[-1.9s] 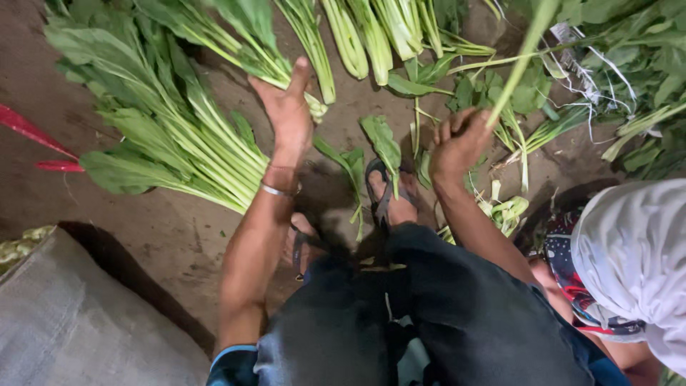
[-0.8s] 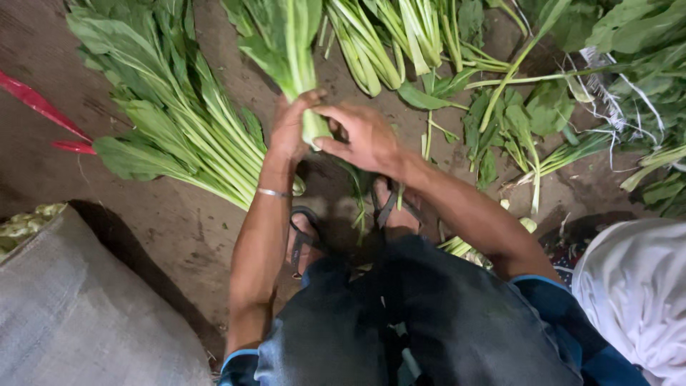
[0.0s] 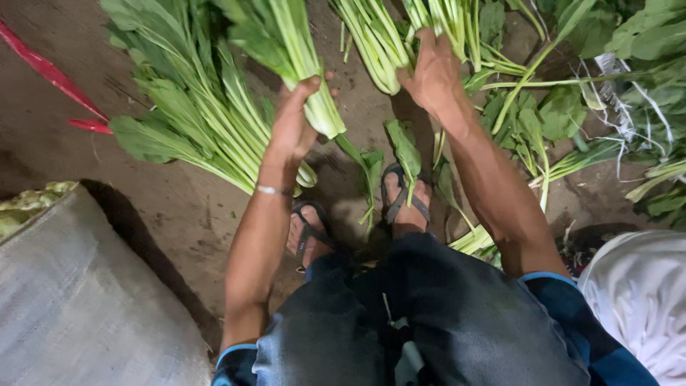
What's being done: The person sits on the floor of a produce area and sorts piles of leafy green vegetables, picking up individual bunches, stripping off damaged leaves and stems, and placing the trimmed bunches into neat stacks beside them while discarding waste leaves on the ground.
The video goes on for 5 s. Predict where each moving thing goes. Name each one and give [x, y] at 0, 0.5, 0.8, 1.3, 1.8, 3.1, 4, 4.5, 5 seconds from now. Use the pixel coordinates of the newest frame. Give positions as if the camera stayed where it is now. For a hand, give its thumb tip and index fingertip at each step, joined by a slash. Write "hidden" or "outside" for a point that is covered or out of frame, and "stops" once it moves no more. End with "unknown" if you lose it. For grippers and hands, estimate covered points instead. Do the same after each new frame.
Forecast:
bunch of pale-stemmed mustard greens: [295, 56] [306, 62] [316, 64] [305, 72] [280, 72] [321, 72] [471, 139] [297, 75] [263, 111]
thick-stemmed mustard plant: [423, 21] [366, 50] [338, 64] hidden hidden hidden hidden hidden hidden
pale-stemmed mustard plant: [375, 45] [375, 45] [375, 45] [375, 45] [417, 58] hidden hidden hidden hidden
left hand: [317, 81]/[317, 65] [327, 85]/[334, 81] [342, 92]/[342, 85] [309, 99]/[333, 88] [295, 103]/[318, 87] [345, 109]/[340, 89] [357, 114]/[377, 99] [344, 156]/[282, 121] [290, 152]/[234, 125]
right hand: [401, 70]/[424, 35] [377, 105]/[392, 93] [352, 152]/[354, 141] [389, 101]/[405, 72] [426, 99]/[426, 63] [350, 77]/[352, 69] [391, 112]/[398, 64] [317, 149]/[300, 115] [315, 116]/[320, 90]

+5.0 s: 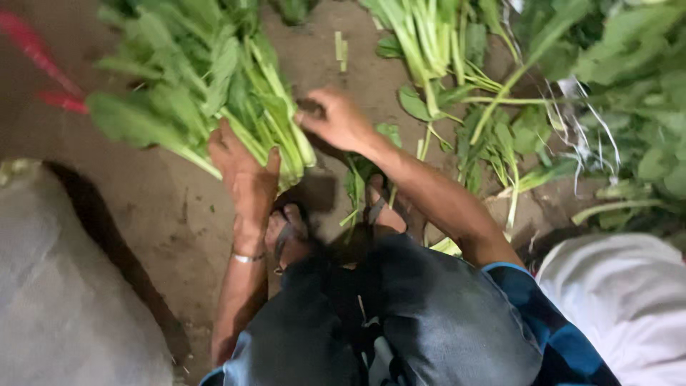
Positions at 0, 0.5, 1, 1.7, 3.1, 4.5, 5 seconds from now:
bunch of pale-stemmed mustard greens: [252, 107] [238, 77] stops
slender bunch of mustard greens: hidden [408, 40] [408, 40] [406, 55] [395, 55] [338, 54] [334, 55]
dark leaf with thick stalk: hidden hidden hidden [447, 53] [518, 153] [538, 127] [538, 127]
left hand: [277, 150]/[222, 117] [372, 114]/[368, 90] [384, 86]/[393, 61] [408, 68]/[399, 91] [402, 80]/[374, 65] [350, 71]/[350, 68] [346, 71]/[347, 67]
right hand: [304, 118]/[310, 93] [408, 96]/[434, 62] [416, 93]/[432, 72] [419, 106]/[427, 101] [449, 230]/[436, 231] [457, 228]/[461, 223] [427, 84]/[434, 67]

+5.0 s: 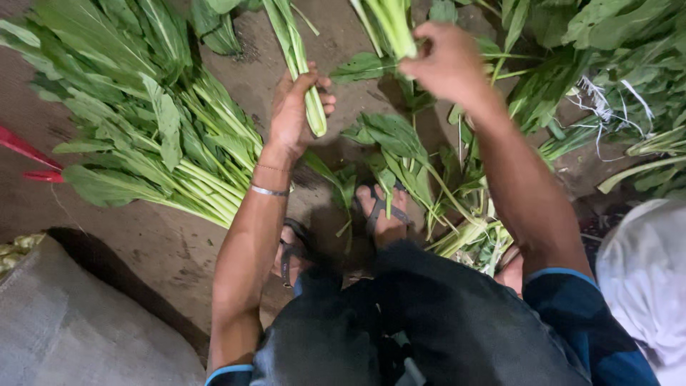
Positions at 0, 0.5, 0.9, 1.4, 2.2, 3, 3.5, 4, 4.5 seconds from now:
slender bunch of mustard greens: [295, 59] [314, 59] [322, 60] [316, 54] [278, 53] [295, 58] [328, 63] [421, 139] [237, 113]
pale-stemmed mustard plant: [394, 24] [351, 59] [350, 71] hidden hidden hidden hidden hidden hidden
long curved leaf stalk: hidden hidden [380, 46] [590, 151] hidden [475, 25] stops
small mustard plant: hidden [402, 28] [402, 28] [402, 28] [429, 6] hidden hidden hidden hidden
left hand: [311, 73]/[314, 65] [334, 70]/[337, 59] [352, 75]/[346, 66] [334, 59]/[330, 46] [281, 62]/[297, 56] [308, 80]/[319, 73] [355, 108]/[367, 95] [347, 126]/[342, 96] [284, 189]/[236, 171]
right hand: [403, 68]/[410, 45] [377, 99]/[377, 91] [381, 109]/[387, 102] [432, 143]/[448, 142] [442, 34]/[434, 25] [326, 140]/[334, 90] [360, 147]/[369, 95] [354, 126]/[345, 102] [250, 154]/[238, 173]

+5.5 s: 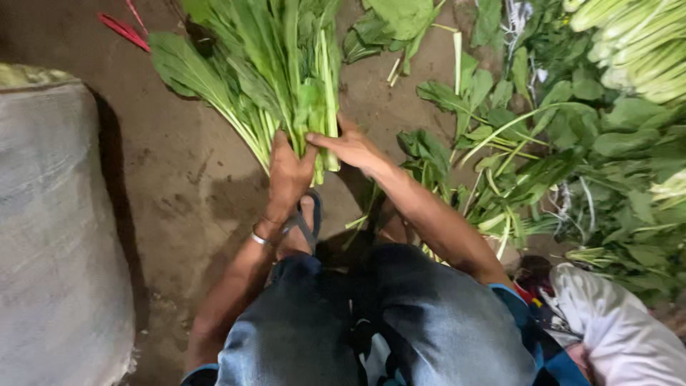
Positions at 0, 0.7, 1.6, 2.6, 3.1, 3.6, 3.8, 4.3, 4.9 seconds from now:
bunch of pale-stemmed mustard greens: [300, 80] [314, 103] [324, 45] outside hidden hidden hidden hidden hidden
large fan-shaped bunch of mustard greens: [236, 91] [236, 91] [236, 91] [236, 91] [236, 91] [236, 91] [236, 91] [237, 93] [253, 85]
thin leafy sprig: hidden hidden hidden [312, 95] [312, 95] [312, 95] [312, 95] [333, 94] hidden
left hand: [315, 142]/[296, 131] [317, 115]/[308, 102] [344, 87]/[346, 59] [658, 102]/outside outside [206, 138]/[180, 143] [242, 141]/[225, 155] [271, 129]/[240, 136] [278, 123]/[279, 121]
right hand: [314, 139]/[321, 120] [332, 130]/[321, 118] [362, 101]/[369, 64] [600, 37]/outside unknown

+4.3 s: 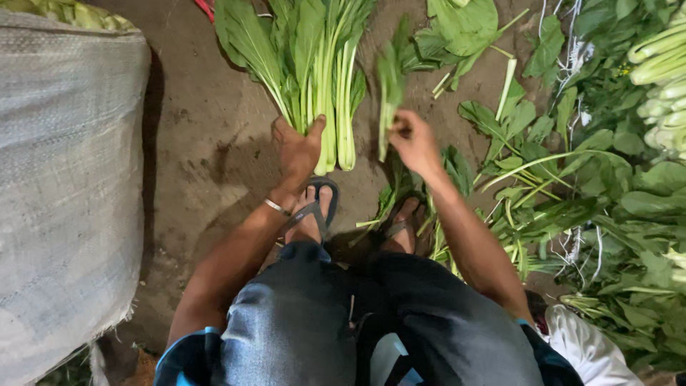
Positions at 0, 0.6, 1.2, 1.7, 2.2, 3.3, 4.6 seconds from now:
large fan-shaped bunch of mustard greens: [305, 75] [325, 72] [329, 223] [348, 46] outside [344, 178] [412, 146]
left hand: [322, 116]/[289, 116] [332, 112]/[331, 109] [341, 178]/[340, 157] [398, 77]/[397, 61] outside [334, 189]/[339, 165] [347, 144]/[348, 119]
right hand: [386, 133]/[391, 109] [322, 131]/[319, 110] [352, 185]/[341, 156] [408, 60]/[394, 42] outside [363, 179]/[364, 138] [410, 195]/[410, 161]

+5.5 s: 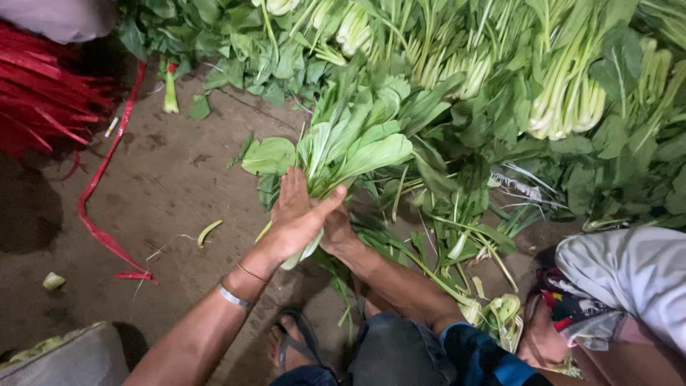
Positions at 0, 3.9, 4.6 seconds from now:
left hand: [341, 193]/[293, 168] [286, 292]/[263, 256] [400, 96]/[373, 93]

